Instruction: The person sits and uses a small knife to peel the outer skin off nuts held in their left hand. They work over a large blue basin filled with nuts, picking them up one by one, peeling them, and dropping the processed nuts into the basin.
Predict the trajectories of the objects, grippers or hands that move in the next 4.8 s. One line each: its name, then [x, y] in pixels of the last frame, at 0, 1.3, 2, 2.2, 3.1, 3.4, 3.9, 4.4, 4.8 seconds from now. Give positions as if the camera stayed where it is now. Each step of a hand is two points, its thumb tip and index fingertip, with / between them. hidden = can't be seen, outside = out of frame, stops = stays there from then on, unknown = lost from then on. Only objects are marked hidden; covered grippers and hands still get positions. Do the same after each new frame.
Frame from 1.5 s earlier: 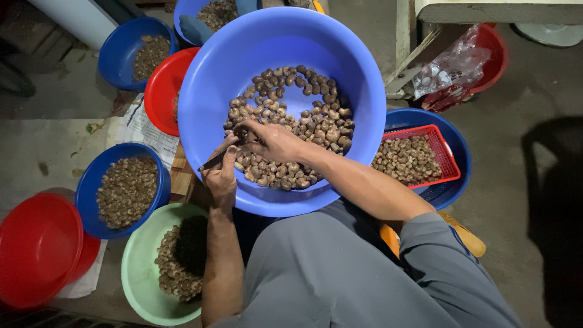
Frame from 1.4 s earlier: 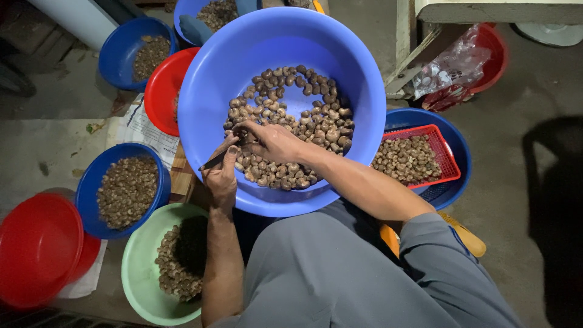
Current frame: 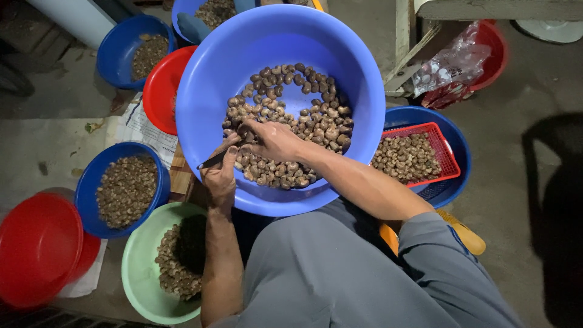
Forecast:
left hand: [236, 145]/[237, 138] [233, 145]/[234, 138] [235, 145]/[234, 140] [228, 148]/[231, 141] [227, 147]/[232, 141] [224, 149]/[230, 139] [227, 149]/[231, 142] [234, 148]/[237, 141] [236, 149]/[239, 142]

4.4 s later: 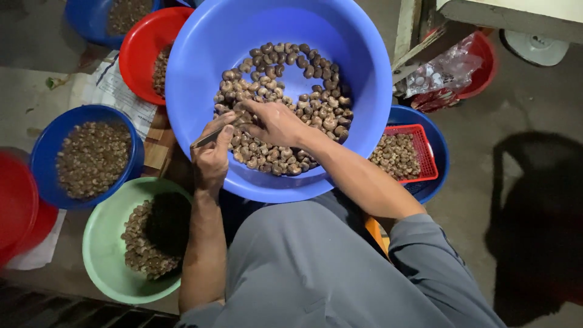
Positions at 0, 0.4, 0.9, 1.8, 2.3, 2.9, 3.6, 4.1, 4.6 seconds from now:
right hand: [246, 128]/[245, 116] [243, 128]/[243, 114] [244, 129]/[249, 118] [244, 131]/[244, 117] [244, 131]/[244, 119] [242, 129]/[241, 118] [246, 118]/[240, 108] [239, 125]/[233, 109] [240, 118]/[237, 106]

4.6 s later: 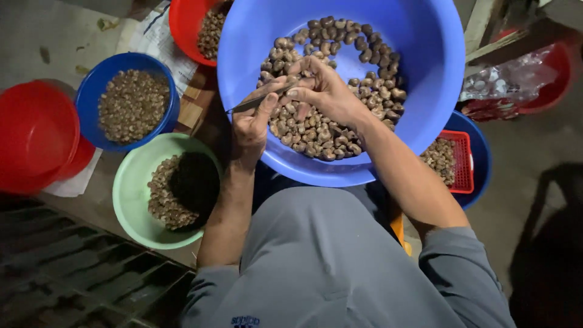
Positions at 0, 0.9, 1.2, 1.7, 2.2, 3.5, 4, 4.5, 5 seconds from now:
small dark peeling knife: [256, 101] [278, 108] [266, 109] [267, 111] [264, 105] [298, 36] [295, 38] stops
brown cashew nut: [293, 82] [390, 24] [438, 36] hidden hidden hidden hidden hidden hidden
left hand: [273, 95]/[282, 86] [290, 106]/[297, 97] [287, 105]/[292, 99] [291, 106]/[295, 106] [280, 103]/[291, 99] [330, 31]/[336, 29] [319, 30]/[324, 26] stops
right hand: [290, 91]/[290, 77] [383, 30]/[399, 14] [439, 37]/[463, 24] [446, 145]/[451, 146] [404, 82]/[397, 67] [321, 42]/[323, 31] [325, 43]/[326, 31] [323, 40]/[319, 33] [326, 42]/[319, 33]

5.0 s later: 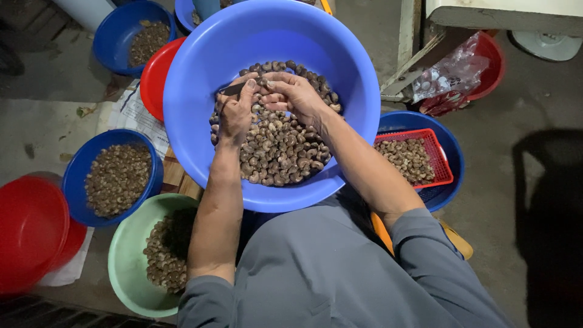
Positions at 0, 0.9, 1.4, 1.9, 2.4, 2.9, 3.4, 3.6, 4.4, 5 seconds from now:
brown cashew nut: [261, 82] [263, 88] [264, 85] [271, 88] [272, 89] [269, 88] [380, 74] [411, 112] hidden hidden
left hand: [253, 77]/[259, 73] [259, 78]/[263, 73] [255, 82]/[261, 77] [260, 86]/[266, 80] [263, 87]/[271, 83] [258, 83]/[263, 77] [246, 79]/[254, 76] [249, 77]/[257, 80] [248, 80]/[255, 77] [251, 82]/[255, 78]
right hand: [268, 84]/[262, 79] [263, 90]/[261, 80] [264, 89]/[262, 78] [266, 92]/[268, 77] [270, 93]/[269, 78] [267, 96]/[270, 80] [367, 77]/[379, 62] [396, 106]/[405, 101] [320, 103]/[315, 89] [291, 141]/[280, 137]

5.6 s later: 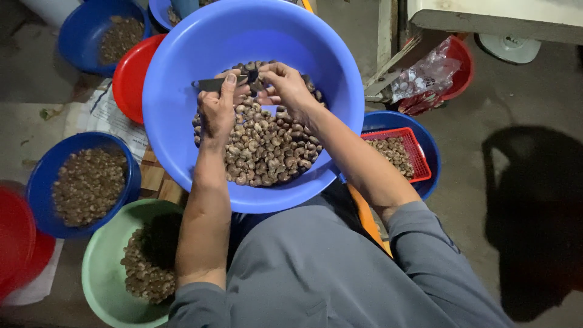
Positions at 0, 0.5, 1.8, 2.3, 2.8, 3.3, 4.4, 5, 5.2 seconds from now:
brown cashew nut: [255, 76] [246, 82] [253, 89] [253, 89] [251, 88] stops
left hand: [233, 73]/[240, 71] [241, 78]/[246, 75] [244, 86]/[250, 84] [247, 86]/[251, 83] [243, 84]/[247, 79] [246, 82]/[252, 79] [243, 78]/[249, 76] stops
right hand: [259, 73]/[259, 70] [251, 85]/[248, 77] [248, 95]/[249, 81] [248, 96]/[250, 82] [249, 92]/[249, 79] [251, 90]/[248, 79] [249, 94]/[249, 85] [252, 88]/[251, 83] [255, 87]/[254, 82]

